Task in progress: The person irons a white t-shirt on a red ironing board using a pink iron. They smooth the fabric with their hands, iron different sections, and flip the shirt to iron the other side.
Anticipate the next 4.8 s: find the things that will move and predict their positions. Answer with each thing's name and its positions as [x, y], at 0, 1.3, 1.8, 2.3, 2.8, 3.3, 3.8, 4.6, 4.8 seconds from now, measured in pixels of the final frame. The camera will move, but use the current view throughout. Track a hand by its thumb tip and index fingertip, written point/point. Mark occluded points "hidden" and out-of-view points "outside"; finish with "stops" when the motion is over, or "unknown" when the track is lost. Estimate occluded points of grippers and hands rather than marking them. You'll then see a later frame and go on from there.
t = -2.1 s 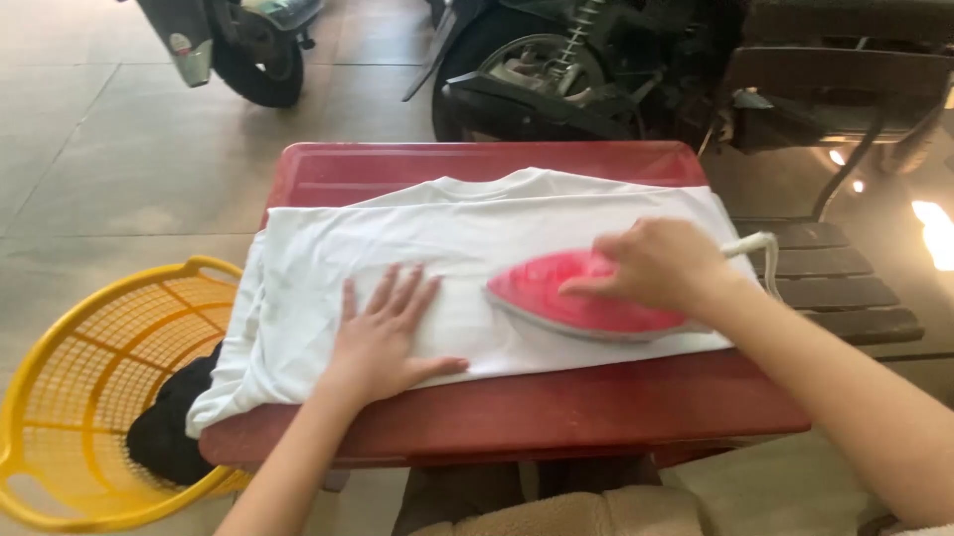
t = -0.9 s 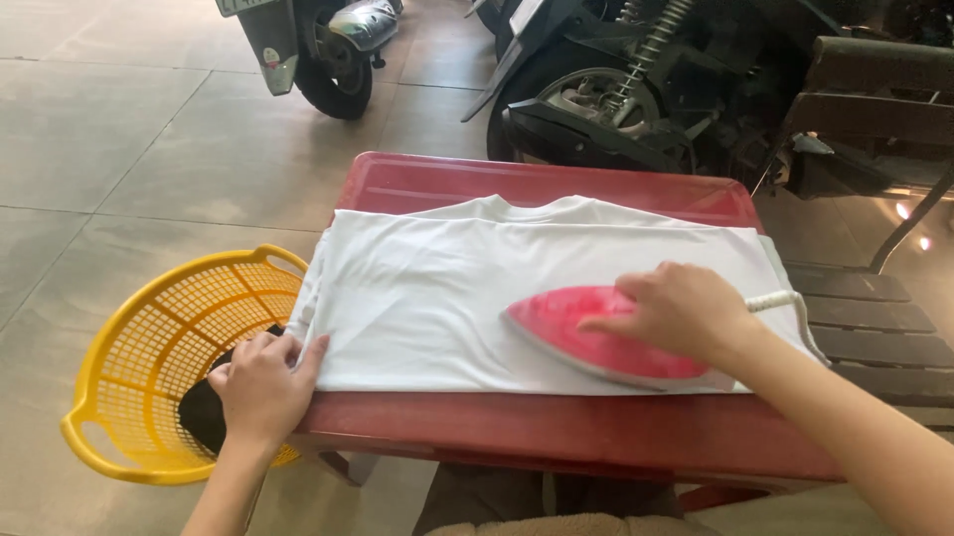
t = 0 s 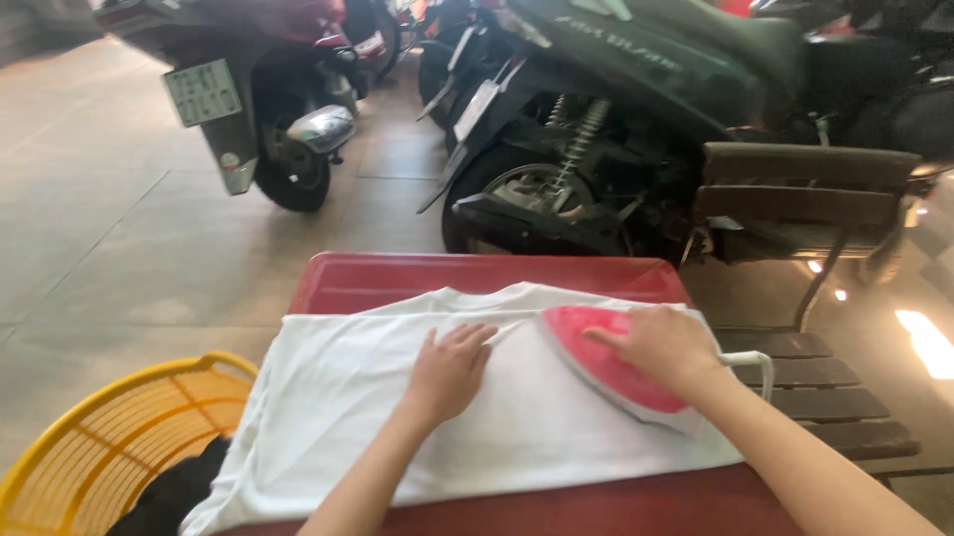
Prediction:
pink iron: [622, 362] [685, 368] [761, 363] [745, 348] [552, 381] [542, 331] [488, 478] [486, 426] [471, 469]
left hand: [490, 349]/[500, 329] [560, 340]/[553, 308] [561, 340]/[553, 307] [560, 341]/[551, 309] [382, 331]/[384, 307] [338, 393]/[347, 356] [343, 425]/[345, 387] [274, 451]/[233, 434] [248, 488]/[225, 516]
right hand: [579, 331]/[630, 339] [654, 335]/[702, 346] [729, 316]/[787, 338] [720, 310]/[765, 330] [516, 375]/[566, 356] [502, 316]/[556, 316] [491, 452]/[525, 449] [481, 395]/[518, 406] [460, 442]/[500, 445]

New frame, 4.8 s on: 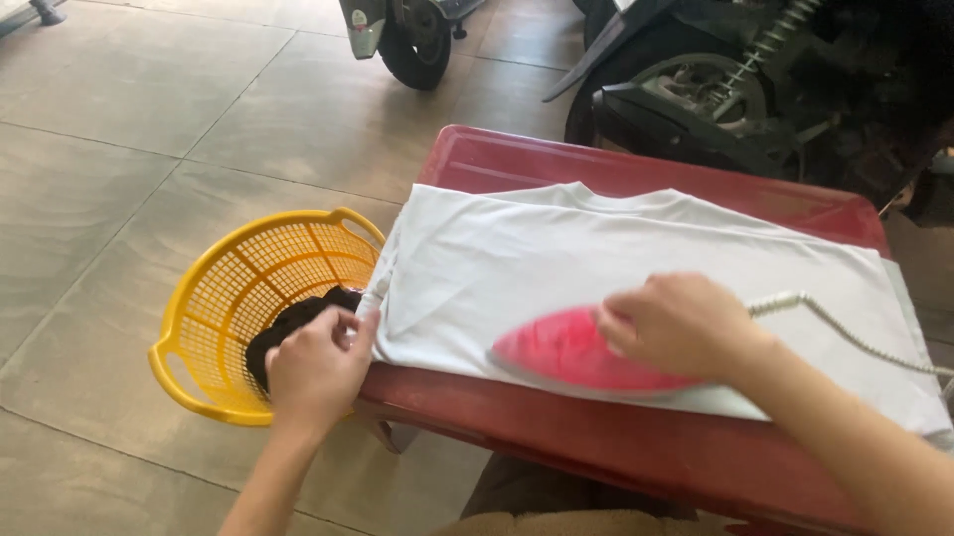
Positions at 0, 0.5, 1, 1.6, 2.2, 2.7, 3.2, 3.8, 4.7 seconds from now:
pink iron: [599, 353] [527, 352] [501, 355] [492, 305] [547, 277] [580, 274] [571, 229] [521, 217] [488, 292]
white t-shirt: [641, 302] [621, 303] [613, 307] stops
left hand: [382, 317]/[360, 337] [362, 326]/[366, 336] [366, 344]/[363, 354] [368, 314]/[371, 319] [383, 277]/[362, 299] [453, 215]/[465, 194] [423, 206]/[422, 166] [409, 199]/[408, 203] [406, 197]/[407, 203]
right hand: [596, 323]/[633, 338] [520, 324]/[557, 329] [489, 319]/[531, 330] [479, 267]/[524, 293] [510, 237]/[565, 259] [541, 246]/[603, 256] [531, 195]/[594, 212] [474, 199]/[536, 206] [458, 298]/[515, 272]

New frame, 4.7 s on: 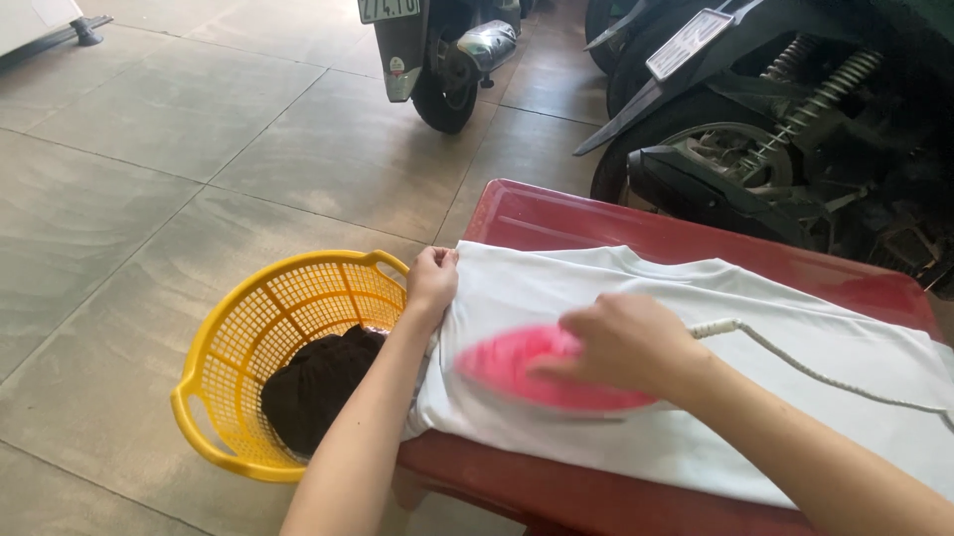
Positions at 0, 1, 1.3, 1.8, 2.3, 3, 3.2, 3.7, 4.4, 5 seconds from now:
pink iron: [559, 371] [567, 371] [552, 344] [563, 344] [649, 305] [723, 475] [727, 432] [718, 465] [793, 415] [830, 451]
left hand: [453, 252]/[452, 257] [411, 402]/[409, 418] [409, 402]/[407, 419] [409, 403]/[405, 423] [407, 405]/[405, 420] [563, 372]/[558, 331] [574, 392]/[560, 331] [583, 432]/[568, 366] [571, 468]/[558, 375] [586, 459]/[557, 365]
right hand: [530, 377]/[585, 349] [538, 375]/[616, 365] [513, 336]/[589, 335] [523, 332]/[603, 329] [612, 264]/[679, 289] [721, 499]/[764, 454] [712, 437]/[768, 421] [697, 462]/[739, 434] [772, 397]/[818, 405] [818, 443]/[920, 473]

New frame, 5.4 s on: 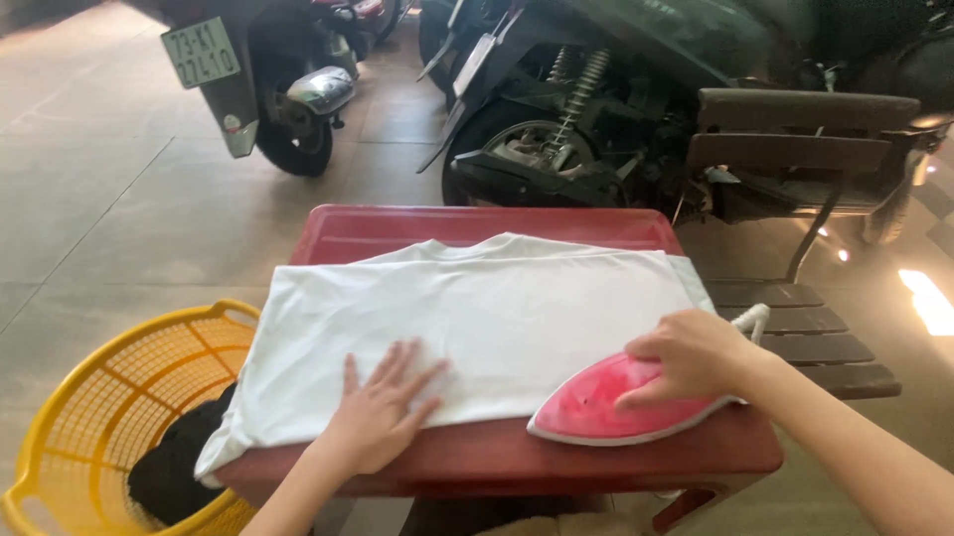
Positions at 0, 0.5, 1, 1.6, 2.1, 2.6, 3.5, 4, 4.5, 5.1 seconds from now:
pink iron: [629, 399] [811, 297] [802, 330] [797, 331] [806, 322] stops
white t-shirt: [477, 339] [477, 339] [477, 339] [471, 349] [478, 329] [501, 272] [505, 301] [505, 358] [503, 346] [504, 322]
left hand: [440, 400]/[452, 361] [508, 439]/[529, 387] [535, 360]/[538, 314] [289, 301]/[273, 279] [312, 252]/[305, 266] [353, 187]/[351, 202] [228, 317]/[248, 314] [248, 412]/[213, 449] [288, 364]/[273, 367] [321, 296]/[304, 315]
right hand: [620, 409]/[667, 372] [809, 305]/[817, 311] [770, 345]/[785, 340] [778, 364]/[791, 373] [646, 265]/[657, 248] [653, 205]/[659, 218] [819, 346]/[817, 350] [753, 394]/[756, 391] [700, 328]/[704, 323] [706, 296]/[715, 295]

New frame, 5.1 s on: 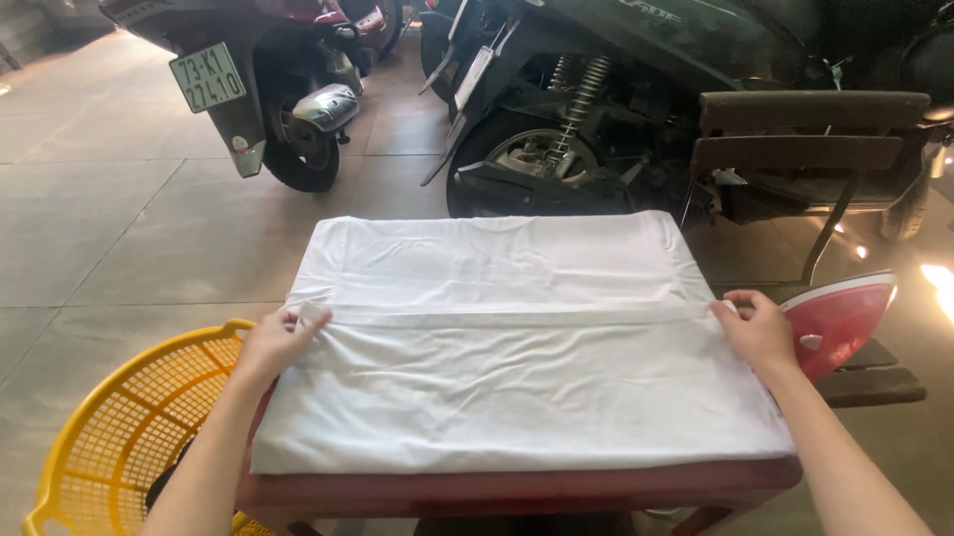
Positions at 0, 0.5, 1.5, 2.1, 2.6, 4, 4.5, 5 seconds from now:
white t-shirt: [510, 335] [505, 337] [503, 339] [503, 339] [503, 339] [506, 345] [514, 343] [506, 355]
left hand: [328, 315]/[312, 333] [307, 321]/[296, 338] [415, 404]/[427, 396] [357, 370]/[333, 337] [467, 328]/[473, 302] [254, 466]/[250, 468] [220, 465]/[230, 469] [264, 388]/[255, 361]
right hand: [715, 305]/[725, 302] [714, 302]/[718, 285] [634, 377]/[611, 364] [675, 350]/[709, 330] [527, 502]/[487, 479] [790, 453]/[785, 460] [827, 454]/[847, 457] [630, 356]/[649, 332]

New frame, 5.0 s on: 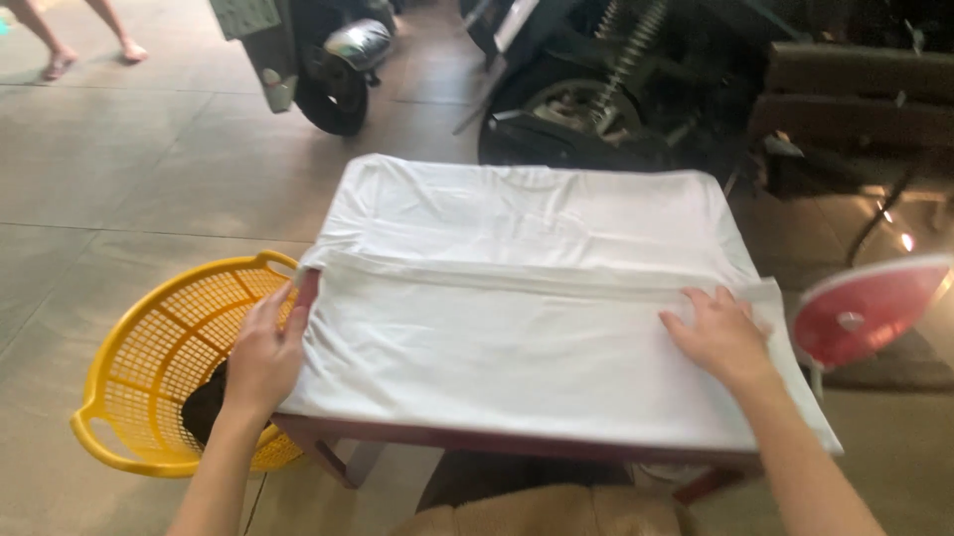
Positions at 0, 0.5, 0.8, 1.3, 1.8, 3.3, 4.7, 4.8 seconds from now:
pink iron: [866, 311] [866, 311] [866, 311] [866, 311] [866, 311] [866, 311] [680, 244] [560, 253]
white t-shirt: [537, 302] [530, 287] [513, 283] [505, 282] [521, 295] [537, 297] [556, 309] [562, 309]
left hand: [305, 309]/[296, 284] [289, 391]/[282, 393] [288, 399]/[285, 408] [296, 363]/[292, 381] [326, 284]/[322, 290] [326, 310]/[315, 314] [302, 381]/[295, 383] [307, 380]/[300, 385]
right hand: [662, 314]/[683, 293] [327, 253]/[348, 247] [340, 238]/[346, 247] [350, 265]/[341, 263] [297, 411]/[282, 360] [810, 295]/[823, 293] [643, 233]/[690, 236] [521, 239]/[579, 241]

